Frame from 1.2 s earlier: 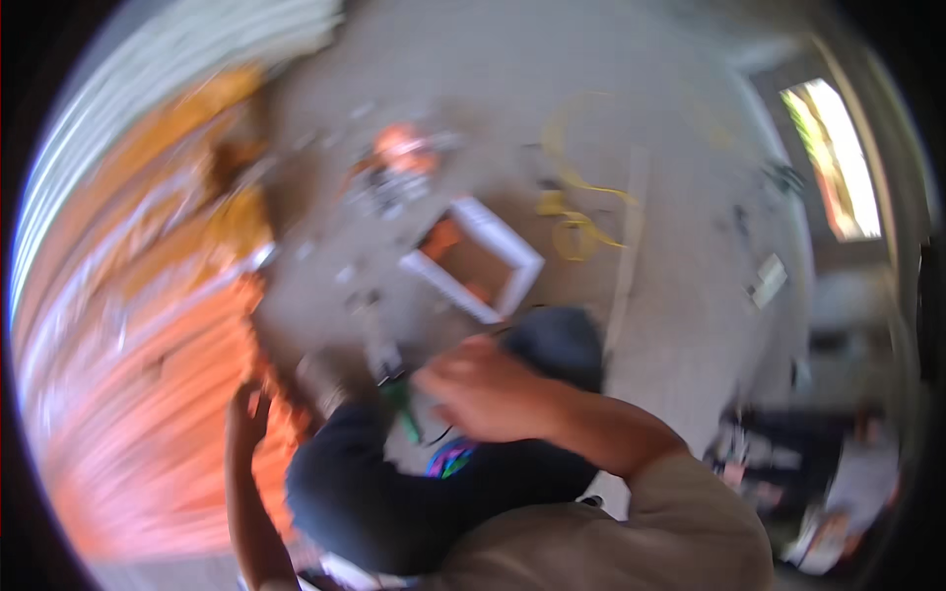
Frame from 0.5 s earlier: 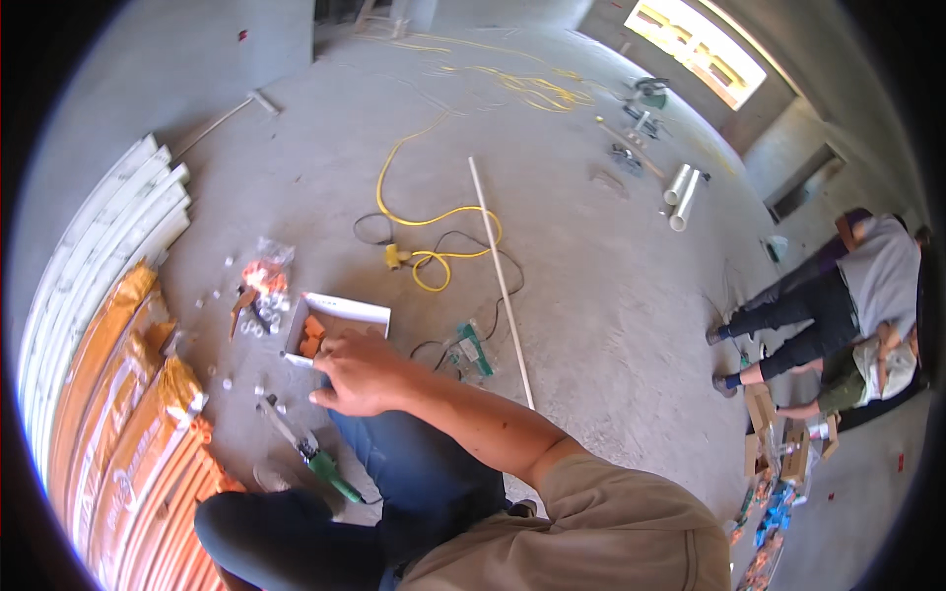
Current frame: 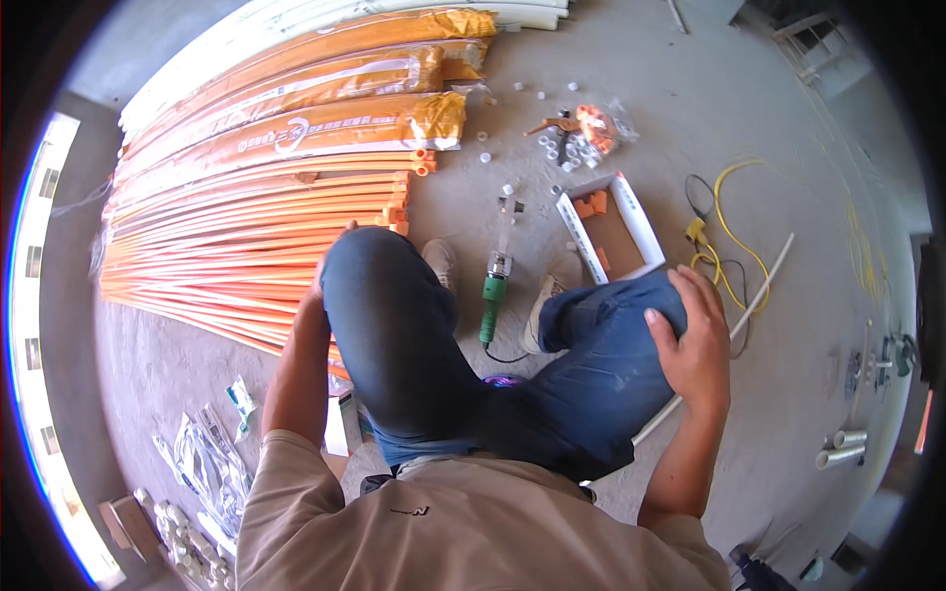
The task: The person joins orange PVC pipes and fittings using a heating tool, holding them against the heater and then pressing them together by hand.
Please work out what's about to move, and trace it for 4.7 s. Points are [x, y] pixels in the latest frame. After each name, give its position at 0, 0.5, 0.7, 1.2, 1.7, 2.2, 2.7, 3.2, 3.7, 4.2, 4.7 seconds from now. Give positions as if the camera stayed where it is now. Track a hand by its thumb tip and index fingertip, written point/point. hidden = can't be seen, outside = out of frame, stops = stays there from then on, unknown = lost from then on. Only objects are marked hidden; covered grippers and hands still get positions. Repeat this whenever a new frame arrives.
left hand: [353, 220]/[384, 228] [390, 212]/[416, 231] [388, 217]/[412, 233] [379, 213]/[397, 226] [406, 242]/[388, 238] [400, 242]/[405, 229] [399, 273]/[405, 281] [375, 330]/[385, 335] [381, 256]/[374, 211] [432, 286]/[445, 234] [440, 254]/[451, 234]
right hand: [657, 307]/[676, 272] [668, 275]/[680, 249] [659, 272]/[674, 247] [659, 278]/[677, 255] [656, 280]/[672, 263] [673, 276]/[682, 257] [682, 227]/[681, 216] [636, 223]/[636, 206] [684, 289]/[699, 271] [625, 361]/[684, 317] [628, 319]/[637, 290]

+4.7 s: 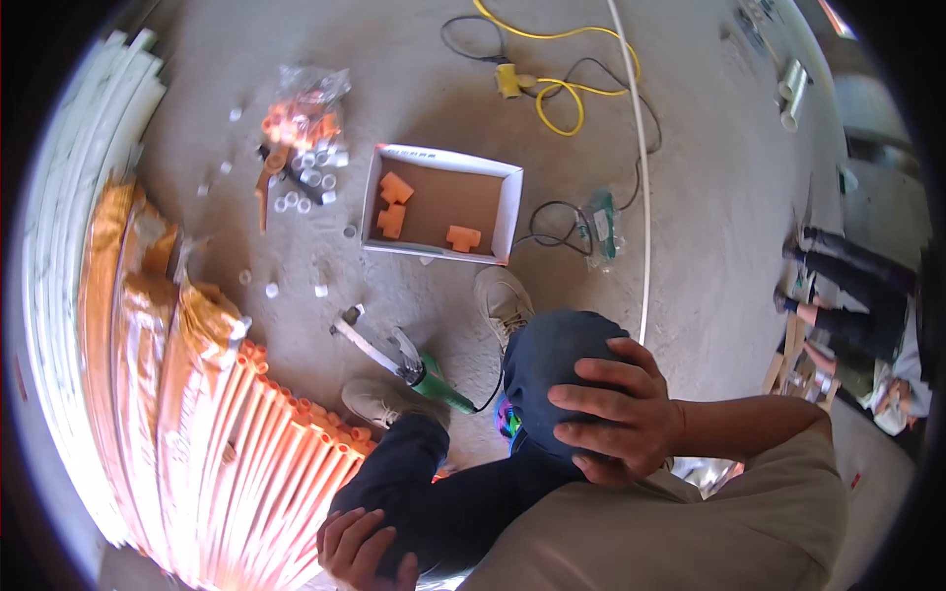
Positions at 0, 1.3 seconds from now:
left hand: [409, 548]/[390, 528] [885, 469]/[861, 448]
right hand: [580, 445]/[565, 421] [833, 467]/[822, 441]

